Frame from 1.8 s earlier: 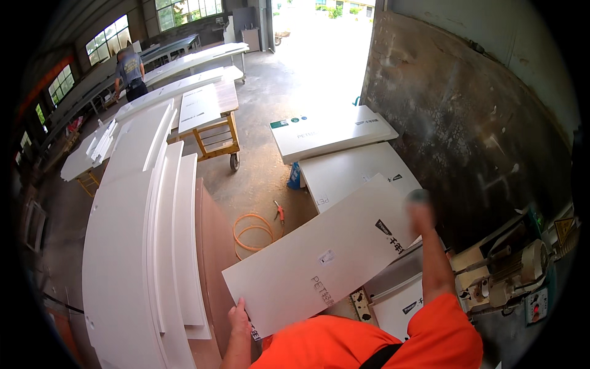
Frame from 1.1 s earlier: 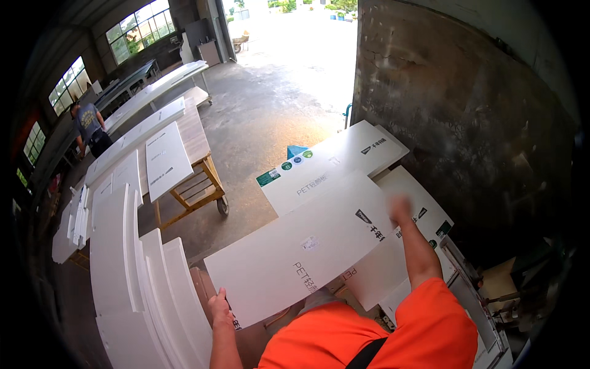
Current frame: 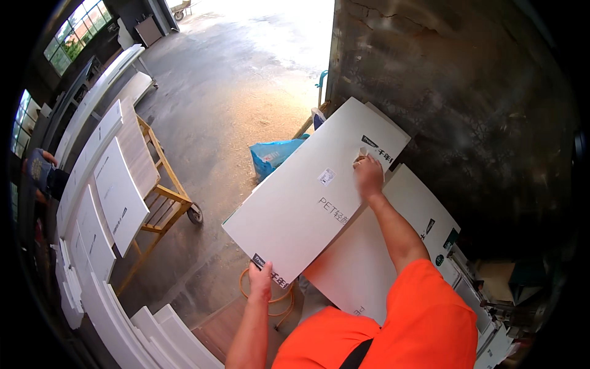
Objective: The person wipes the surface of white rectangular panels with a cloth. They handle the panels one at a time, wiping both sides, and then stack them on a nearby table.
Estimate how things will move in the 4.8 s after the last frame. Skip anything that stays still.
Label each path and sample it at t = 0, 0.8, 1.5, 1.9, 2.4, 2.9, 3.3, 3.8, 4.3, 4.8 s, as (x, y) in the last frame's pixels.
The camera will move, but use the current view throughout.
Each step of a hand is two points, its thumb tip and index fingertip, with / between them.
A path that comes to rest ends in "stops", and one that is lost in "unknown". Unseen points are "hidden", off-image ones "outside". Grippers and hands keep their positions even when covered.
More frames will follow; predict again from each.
off-white wiping cloth: (363, 155) outside outside outside hidden outside hidden outside outside hidden
left hand: (269, 262)/(265, 256) outside outside outside unknown
right hand: (354, 166)/(358, 165) outside outside outside unknown

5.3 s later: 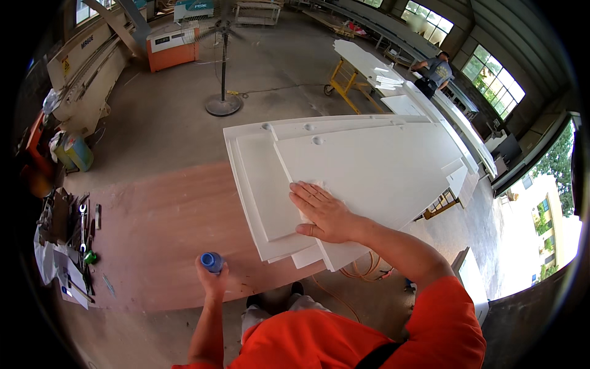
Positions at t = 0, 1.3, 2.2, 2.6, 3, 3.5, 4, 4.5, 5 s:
white rectangular panel: (369, 175) (363, 183) (363, 185) (378, 177) (382, 177) (374, 179) (382, 176) (378, 177) (381, 187)
off-white wiping cloth: (310, 192) (284, 152) (403, 129) (406, 125) (408, 128) (408, 129) (415, 138) (443, 185) (450, 185)
blue plastic bottle: (212, 264) (229, 261) stops
left hand: (225, 265)/(204, 254) (280, 286)/(325, 263) (324, 268)/(318, 262) (306, 261)/(283, 252) (304, 261)/(276, 251) (291, 263)/(264, 254) (296, 262)/(267, 253) (302, 259)/(276, 250) (308, 254)/(302, 253)
right hand: (299, 227)/(295, 191) (281, 181)/(271, 152) (389, 129)/(395, 123) (393, 126)/(396, 120) (395, 133)/(396, 125) (399, 131)/(401, 123) (411, 142)/(415, 135) (431, 195)/(438, 181) (442, 184)/(446, 179)

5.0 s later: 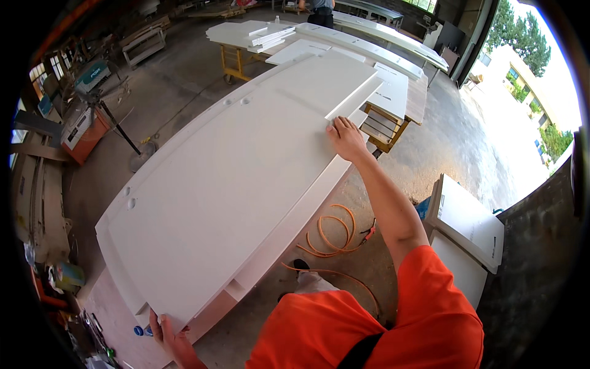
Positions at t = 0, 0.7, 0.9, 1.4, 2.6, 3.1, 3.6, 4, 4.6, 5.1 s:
white rectangular panel: (221, 203) (197, 229) (195, 229) (202, 221) (216, 216) (216, 224) (194, 225) (200, 229) (210, 190) (223, 169)
off-white wiping cloth: (339, 129) (184, 284) (186, 293) (298, 177) (232, 169) (160, 269) (210, 303) (196, 108) (251, 291) (299, 221)
left hand: (165, 320)/(168, 317) (140, 329)/(158, 303) (142, 333)/(158, 307) (173, 314)/(162, 305) (180, 327)/(185, 322) (281, 311)/(253, 305) (264, 337)/(244, 320) (245, 358)/(232, 347) (233, 326)/(236, 310) (225, 293)/(225, 281)
right hand: (323, 137)/(331, 123) (190, 320)/(170, 291) (195, 320)/(171, 307) (296, 195)/(292, 173) (242, 190)/(224, 169) (180, 307)/(149, 284) (251, 326)/(211, 320) (182, 129)/(185, 113) (274, 296)/(242, 282) (285, 201)/(289, 219)

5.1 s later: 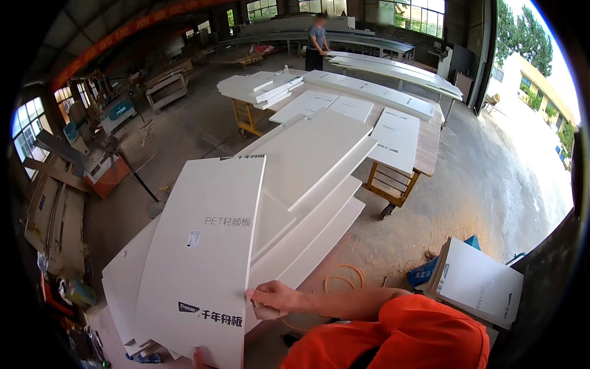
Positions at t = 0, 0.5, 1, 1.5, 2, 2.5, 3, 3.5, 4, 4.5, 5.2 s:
white rectangular panel: (203, 249) (245, 212) (332, 145) (382, 121) (362, 121) (345, 126) (343, 124) (318, 114) (302, 119) (300, 122) (305, 112)
off-white wiping cloth: (265, 306) (321, 250) hidden hidden hidden (369, 144) (363, 138) (337, 127) (347, 137) stops
left hand: (196, 347)/(202, 337) (241, 297)/(233, 293) (321, 173)/(313, 160) (390, 119)/(382, 114) (360, 127)/(358, 127) (327, 138)/(326, 146) (318, 137)/(320, 146) (301, 127)/(303, 133) (286, 130)/(287, 139) (282, 133)/(281, 143) (303, 129)/(296, 128)
right hand: (251, 289)/(257, 302) (300, 241)/(285, 242) (381, 155)/(368, 157) (418, 125)/(409, 125) (389, 125)/(383, 128) (362, 136)/(363, 141) (357, 134)/(357, 137) (332, 121)/(333, 125) (343, 134)/(341, 136) (345, 134)/(344, 136) (350, 132)/(347, 137)

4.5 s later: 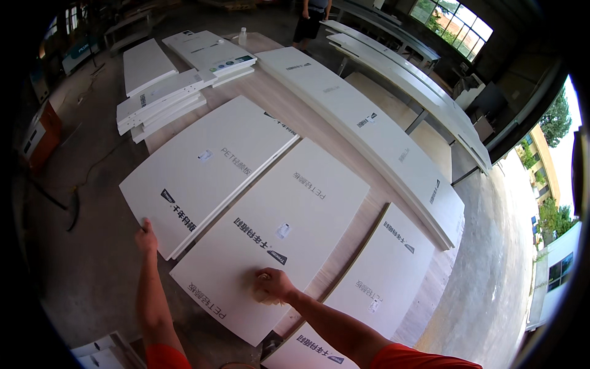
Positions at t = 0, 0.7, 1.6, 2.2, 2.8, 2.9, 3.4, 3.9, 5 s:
white rectangular panel: (205, 168) (209, 160) (205, 152) stops
off-white wiping cloth: (265, 290) (264, 298) outside hidden hidden hidden hidden hidden hidden
left hand: (147, 218)/(148, 230) (176, 229)/(162, 226) unknown
right hand: (257, 282)/(256, 275) (262, 298)/(259, 286) outside unknown

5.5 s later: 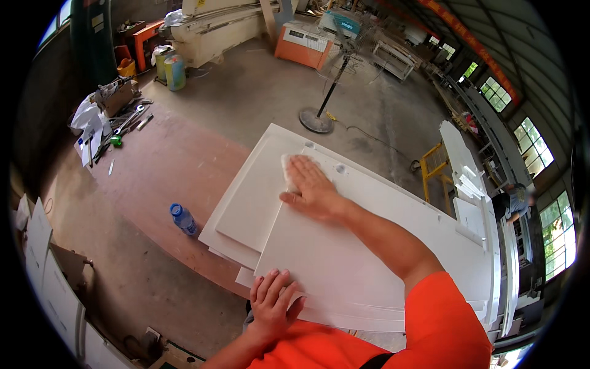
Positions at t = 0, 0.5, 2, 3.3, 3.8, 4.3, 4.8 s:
white rectangular panel: (369, 244) (361, 237) (370, 250) (398, 277) (455, 221) (403, 261) (398, 265)
off-white wiping cloth: (295, 171) (294, 252) (424, 279) (439, 327) (499, 255) (469, 239) (361, 194)
left hand: (302, 297)/(293, 284) (197, 269)/(255, 266) (275, 248)/(268, 218) (241, 267)/(251, 253) (306, 78)/(288, 74) (312, 203)/(299, 187) (312, 322)/(307, 288)
right hand: (282, 198)/(292, 160) (279, 292)/(283, 241) (399, 300)/(419, 275) (428, 334)/(442, 325) (507, 245)/(497, 247) (466, 235)/(469, 233) (335, 212)/(343, 182)

